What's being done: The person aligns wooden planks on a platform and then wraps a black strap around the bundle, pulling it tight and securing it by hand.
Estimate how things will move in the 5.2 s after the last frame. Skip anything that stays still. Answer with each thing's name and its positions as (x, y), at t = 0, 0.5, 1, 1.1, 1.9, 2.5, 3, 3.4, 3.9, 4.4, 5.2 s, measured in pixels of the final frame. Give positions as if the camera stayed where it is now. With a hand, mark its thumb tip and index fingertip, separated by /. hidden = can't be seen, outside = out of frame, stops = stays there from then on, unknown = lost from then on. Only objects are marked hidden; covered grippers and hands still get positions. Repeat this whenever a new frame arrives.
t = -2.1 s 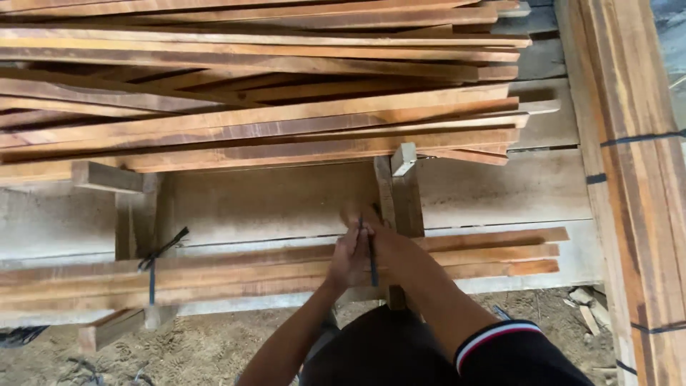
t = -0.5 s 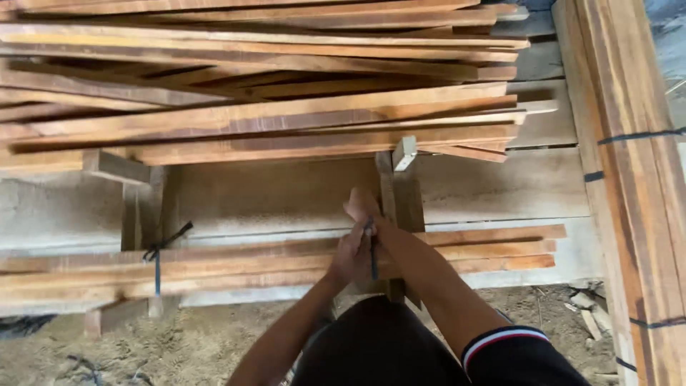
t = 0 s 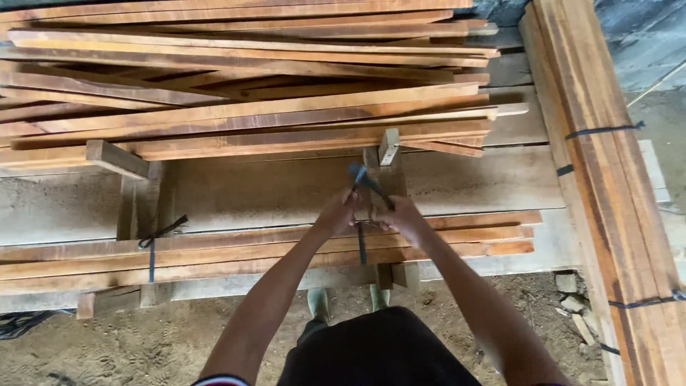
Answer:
bundle of wooden planks: (263, 253) (263, 253) (263, 253) (263, 253) (263, 253) (263, 253) (263, 253) (263, 253) (263, 253) (263, 253) (271, 242)
left hand: (355, 191)/(359, 201) (355, 189)/(353, 191) (344, 213)/(334, 218) (350, 215)/(339, 222) (363, 210)/(359, 215) (364, 220)/(358, 203) (361, 215)/(359, 210) (359, 218)/(355, 214) (358, 221)/(345, 208) (357, 217)/(341, 212) (360, 217)/(354, 210)
right hand: (387, 204)/(385, 202) (369, 229)/(367, 227) (366, 227)/(378, 234) (366, 228)/(372, 233) (387, 210)/(375, 196) (355, 188)/(345, 163) (351, 191)/(351, 165) (367, 219)/(364, 214) (370, 221)/(362, 211) (358, 216)/(357, 212) (360, 205)/(357, 209)

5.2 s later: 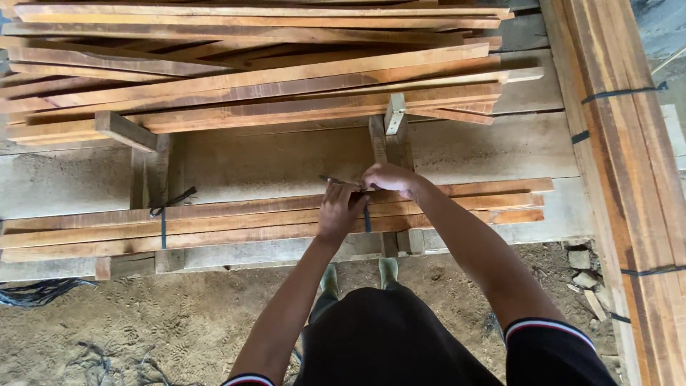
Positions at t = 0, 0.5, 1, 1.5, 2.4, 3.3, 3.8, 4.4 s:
bundle of wooden planks: (277, 220) (274, 220) (279, 222) (278, 222) (271, 229) (271, 221) (266, 222) (281, 198)
black strap: (366, 202) (363, 201) (365, 201) (365, 204) (377, 209) (386, 176) (377, 180) (392, 204)
left hand: (365, 196)/(359, 189) (362, 196)/(353, 199) (357, 204)/(356, 207) (363, 197)/(363, 205) (362, 210)/(360, 212) (226, 202)/(219, 204) (247, 236)/(214, 195) (244, 199)/(232, 184)
right hand: (365, 185)/(362, 189) (350, 175)/(354, 170) (349, 169)/(364, 174) (348, 166)/(365, 173) (372, 170)/(376, 174) (362, 197)/(374, 186) (350, 212)/(367, 186) (364, 162)/(390, 176)

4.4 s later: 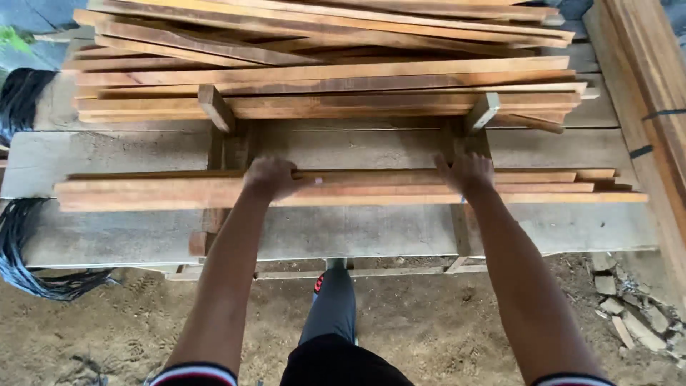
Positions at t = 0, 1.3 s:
right hand: (434, 156)/(453, 174) (399, 154)/(416, 162)

